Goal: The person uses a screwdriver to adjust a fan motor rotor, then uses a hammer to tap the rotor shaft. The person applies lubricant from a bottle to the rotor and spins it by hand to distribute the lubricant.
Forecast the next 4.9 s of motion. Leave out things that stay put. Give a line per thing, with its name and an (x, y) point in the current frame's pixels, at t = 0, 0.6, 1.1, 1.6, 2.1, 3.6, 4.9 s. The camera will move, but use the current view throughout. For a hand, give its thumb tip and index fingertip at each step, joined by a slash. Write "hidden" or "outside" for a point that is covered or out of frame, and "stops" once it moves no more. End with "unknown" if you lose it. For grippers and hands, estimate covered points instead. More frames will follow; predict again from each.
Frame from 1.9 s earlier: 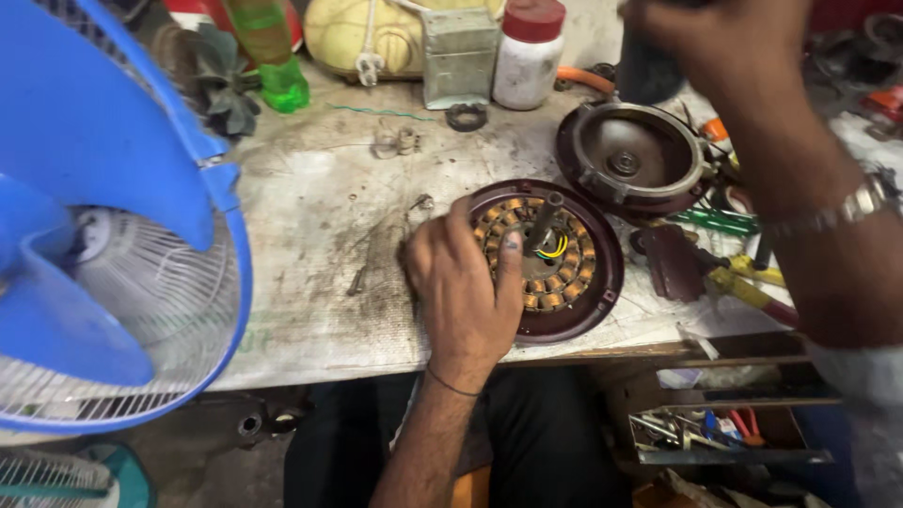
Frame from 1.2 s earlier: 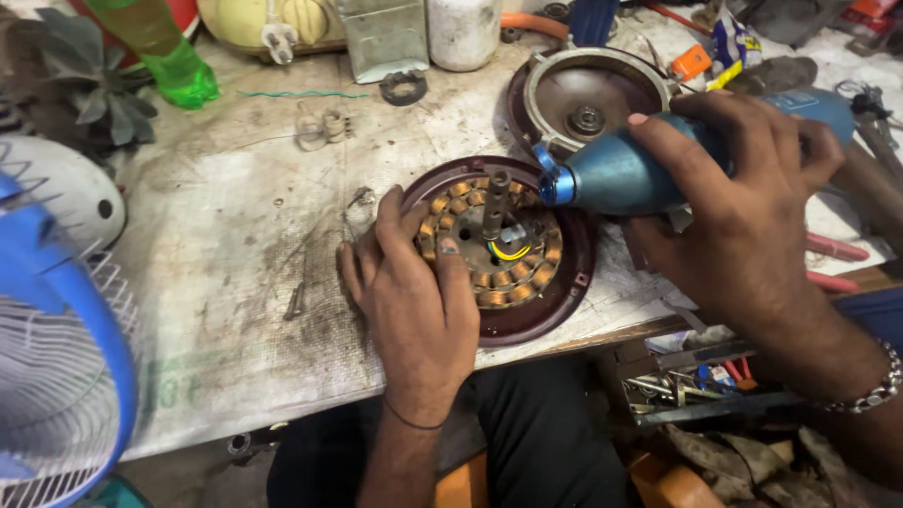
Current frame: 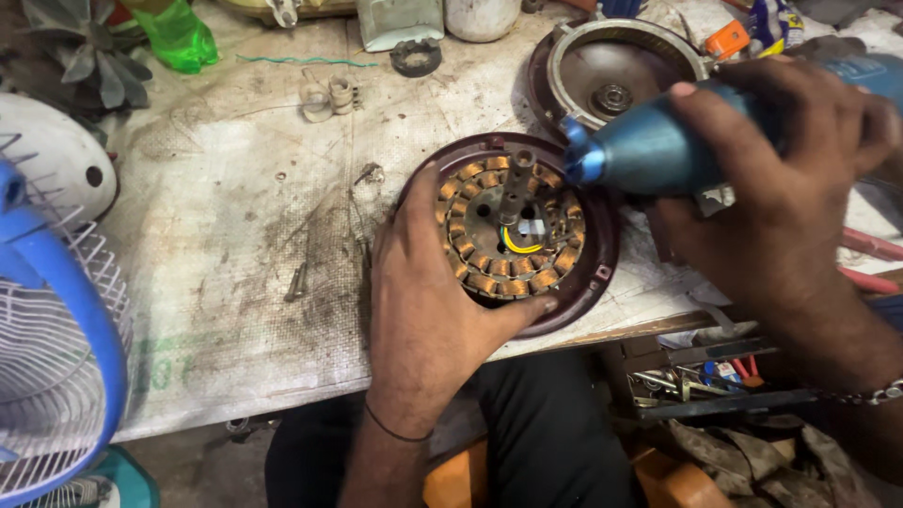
blue oil bottle: (734, 130) (758, 128) (744, 135) (726, 162) (740, 181) (740, 90) (748, 70)
copper-wound motor rotor in maroon housing: (512, 230) (508, 229) (507, 230) (501, 232) (501, 245) (505, 217) (509, 216)
left hand: (547, 308)/(422, 163) (539, 363)/(427, 179) (532, 357)/(434, 204) (546, 347)/(454, 228) (539, 365)/(459, 182) (577, 252)/(411, 162) (584, 256)/(414, 163)
right hand: (684, 196)/(685, 117) (710, 176)/(751, 102) (706, 182)/(744, 111) (676, 217)/(682, 144) (658, 244)/(660, 184) (666, 175)/(613, 123) (664, 143)/(614, 120)

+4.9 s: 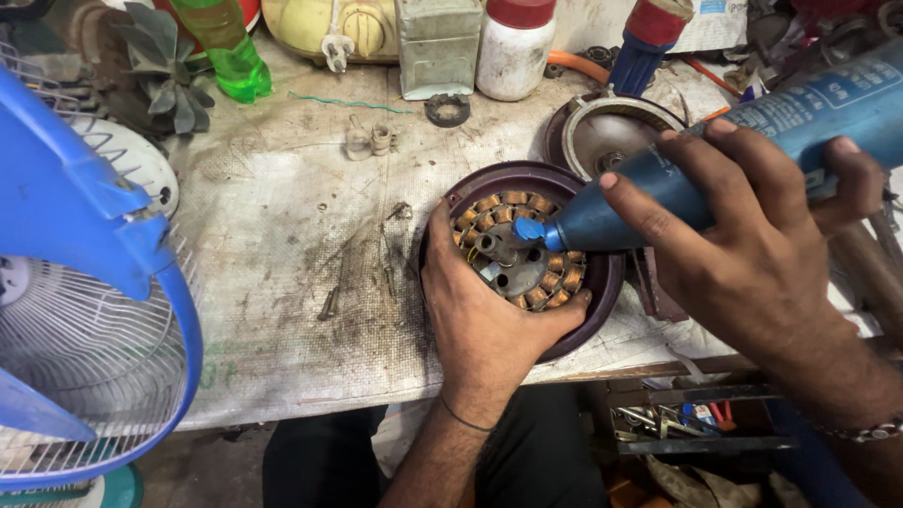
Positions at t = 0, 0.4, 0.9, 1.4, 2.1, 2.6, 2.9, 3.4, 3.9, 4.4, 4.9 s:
blue oil bottle: (734, 158) (731, 161) (728, 160) outside outside outside stops
copper-wound motor rotor in maroon housing: (518, 257) (519, 259) (519, 256) (507, 261) (507, 259) (504, 242) (505, 226) (490, 218) (493, 215) (497, 221) (493, 214)
left hand: (582, 299)/(438, 202) (583, 298)/(439, 202) (577, 298)/(444, 195) (542, 317)/(465, 179) (538, 336)/(450, 207) (529, 310)/(437, 187) (510, 275)/(436, 167) (517, 273)/(427, 156) (519, 273)/(426, 155) (528, 291)/(438, 154) (363, 196)/(337, 150)
right hand: (660, 207)/(618, 183) (665, 211)/(616, 186) (663, 212)/(657, 135) outside (565, 9)/outside (549, 64)/outside (514, 200)/(487, 148) (481, 164)/(508, 141) (480, 162)/(501, 137) (488, 164)/(496, 135) (490, 160)/(489, 130)

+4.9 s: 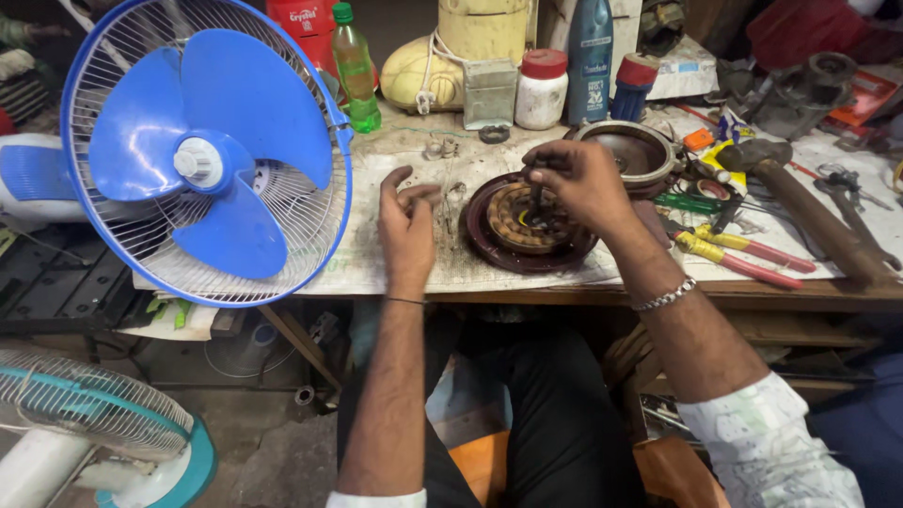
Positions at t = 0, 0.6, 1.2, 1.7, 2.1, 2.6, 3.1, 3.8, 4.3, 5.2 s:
left hand: (434, 198)/(419, 170) (438, 226)/(419, 192) (409, 218)/(393, 189) (397, 233)/(376, 198) (450, 251)/(444, 241) (419, 224)/(397, 220) (547, 275)/(465, 173) (548, 276)/(467, 178) (548, 277)/(469, 177) (550, 277)/(474, 178)
right hand: (528, 176)/(528, 158) (528, 176)/(531, 162) (523, 178)/(533, 166) (523, 180)/(523, 164) (521, 181)/(530, 160) (506, 184)/(544, 173) (537, 244)/(544, 168) (565, 204)/(569, 199) (552, 197)/(553, 175) (528, 181)/(523, 159)

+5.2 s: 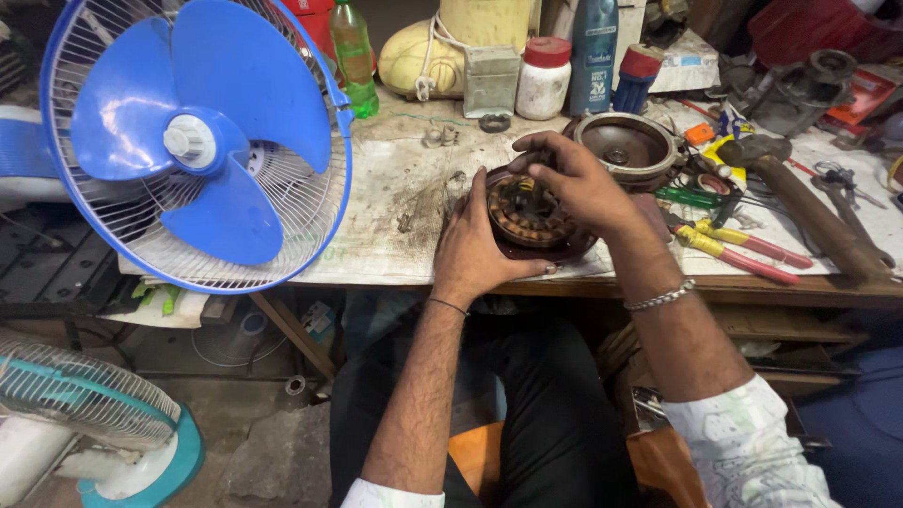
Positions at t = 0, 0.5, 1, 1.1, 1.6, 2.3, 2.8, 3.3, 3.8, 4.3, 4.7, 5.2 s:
right hand: (527, 172)/(523, 149) (520, 164)/(542, 148) (536, 165)/(537, 140) (532, 162)/(530, 133) (530, 166)/(545, 158) (529, 238)/(551, 174) (585, 215)/(588, 135) (553, 192)/(550, 156) (538, 168)/(531, 155) (531, 176)/(525, 153) (523, 180)/(558, 165) (532, 180)/(540, 164)

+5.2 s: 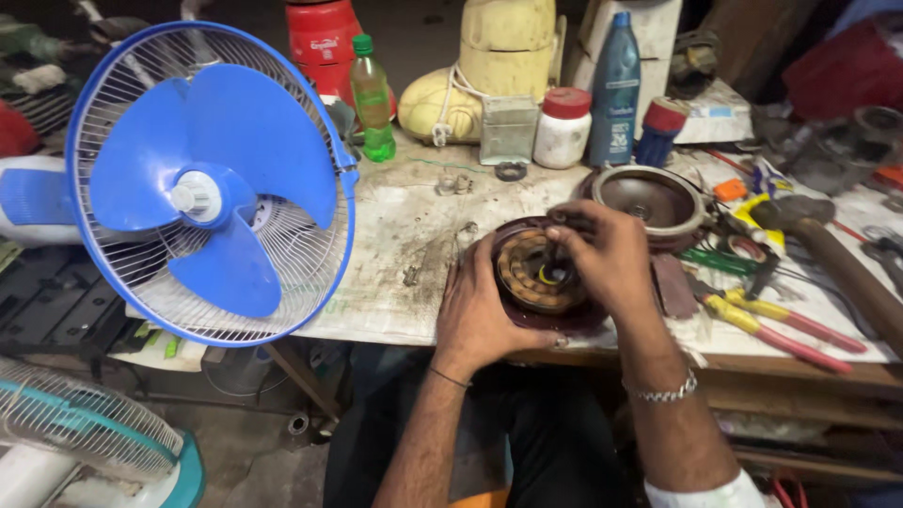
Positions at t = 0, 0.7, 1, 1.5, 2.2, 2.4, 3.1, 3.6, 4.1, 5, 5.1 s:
right hand: (549, 229)/(557, 212) (532, 243)/(565, 229) (534, 236)/(535, 214) (531, 238)/(535, 215) (525, 239)/(558, 224) (537, 237)/(537, 215) (529, 243)/(549, 228) (527, 245)/(555, 228) (530, 245)/(559, 231) (528, 244)/(546, 226) (525, 242)/(554, 219)

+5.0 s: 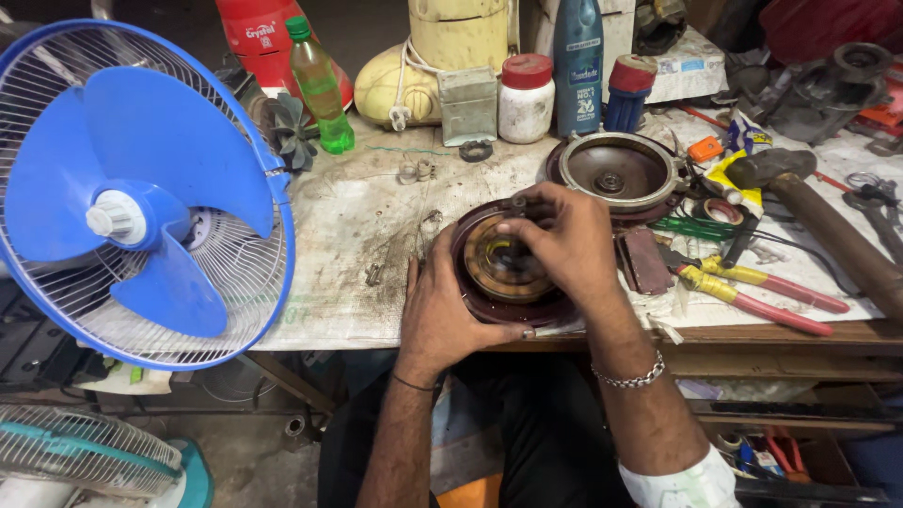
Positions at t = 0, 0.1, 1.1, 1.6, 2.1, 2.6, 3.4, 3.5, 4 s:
right hand: (500, 225)/(519, 204) (498, 224)/(526, 196) (505, 219)/(524, 198) (496, 214)/(531, 207) (515, 210)/(500, 192) (497, 207)/(528, 205) (507, 211)/(511, 196) (498, 214)/(526, 201) (509, 224)/(508, 203)

